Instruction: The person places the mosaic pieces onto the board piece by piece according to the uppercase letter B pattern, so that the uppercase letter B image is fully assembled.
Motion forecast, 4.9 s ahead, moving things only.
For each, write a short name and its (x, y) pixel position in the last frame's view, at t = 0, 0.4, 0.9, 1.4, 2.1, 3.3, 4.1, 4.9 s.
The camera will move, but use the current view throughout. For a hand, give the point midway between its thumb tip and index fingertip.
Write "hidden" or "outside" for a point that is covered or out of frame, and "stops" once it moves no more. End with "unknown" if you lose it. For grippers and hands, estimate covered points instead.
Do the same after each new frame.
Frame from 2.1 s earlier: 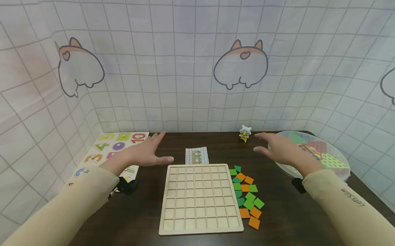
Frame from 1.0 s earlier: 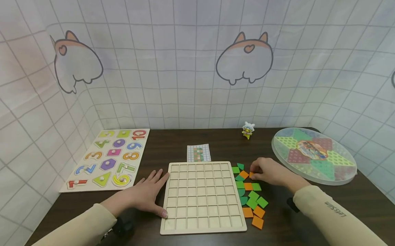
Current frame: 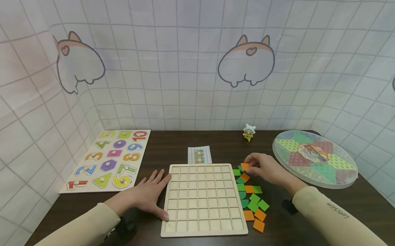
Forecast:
orange square tile: (245, 167) (219, 170) (196, 174) (193, 176) stops
right hand: (243, 166) (219, 168) (198, 172) (194, 174) (192, 175) (214, 165) (239, 164) (234, 172)

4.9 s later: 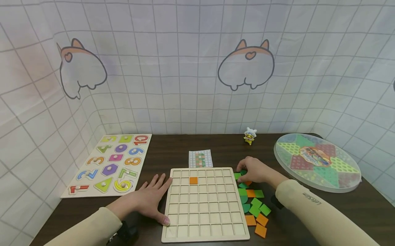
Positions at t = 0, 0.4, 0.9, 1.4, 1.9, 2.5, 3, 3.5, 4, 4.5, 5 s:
light green square tile: (238, 176) (238, 175) (237, 167) (222, 168) (204, 179) stops
dark green quarter-circle tile: (243, 172) (243, 172) (243, 172) (243, 172) (243, 172) (243, 172) (243, 172) (243, 172) (243, 172) (241, 172) (236, 168)
right hand: (236, 175) (236, 175) (235, 168) (222, 167) (205, 177) (202, 179) (202, 179) (212, 168) (239, 168) (239, 172) (233, 169)

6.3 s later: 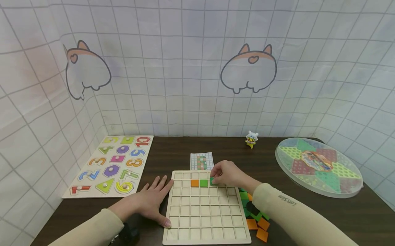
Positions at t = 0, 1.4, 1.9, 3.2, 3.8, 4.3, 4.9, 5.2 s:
right hand: (212, 179) (211, 180) (221, 174) (244, 182) (258, 195) (259, 193) (252, 189) (246, 182)

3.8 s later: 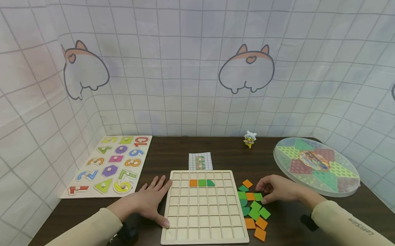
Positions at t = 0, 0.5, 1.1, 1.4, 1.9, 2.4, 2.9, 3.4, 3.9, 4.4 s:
orange square tile: (248, 184) (248, 184) (248, 184) (247, 184) (247, 183) (226, 186) (212, 190) stops
right hand: (256, 194) (257, 192) (250, 188) (244, 182) (244, 181) (225, 185) (211, 189) (210, 191) (211, 188) (212, 186)

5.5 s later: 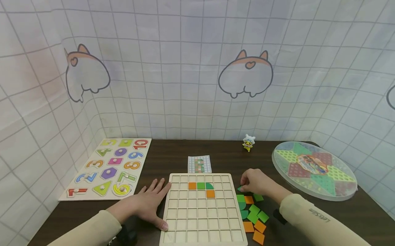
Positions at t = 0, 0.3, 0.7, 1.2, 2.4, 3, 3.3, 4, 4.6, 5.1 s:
dark green quarter-circle tile: (241, 189) (241, 188) (240, 189) (235, 183) (213, 201) (213, 194) (216, 194) (213, 200) (210, 202) (210, 202)
right hand: (239, 187) (239, 187) (238, 187) (232, 181) (213, 197) (212, 191) (213, 191) (212, 195) (210, 198) (211, 200)

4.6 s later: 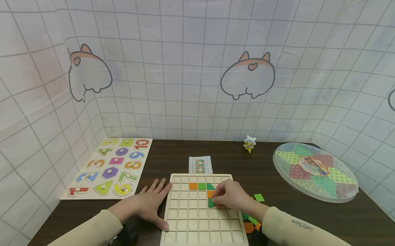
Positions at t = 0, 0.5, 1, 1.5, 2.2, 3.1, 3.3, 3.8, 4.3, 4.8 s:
right hand: (211, 198) (212, 200) (212, 201) (213, 201) (211, 198) (246, 186) (247, 193) (245, 195) (247, 195) (248, 193)

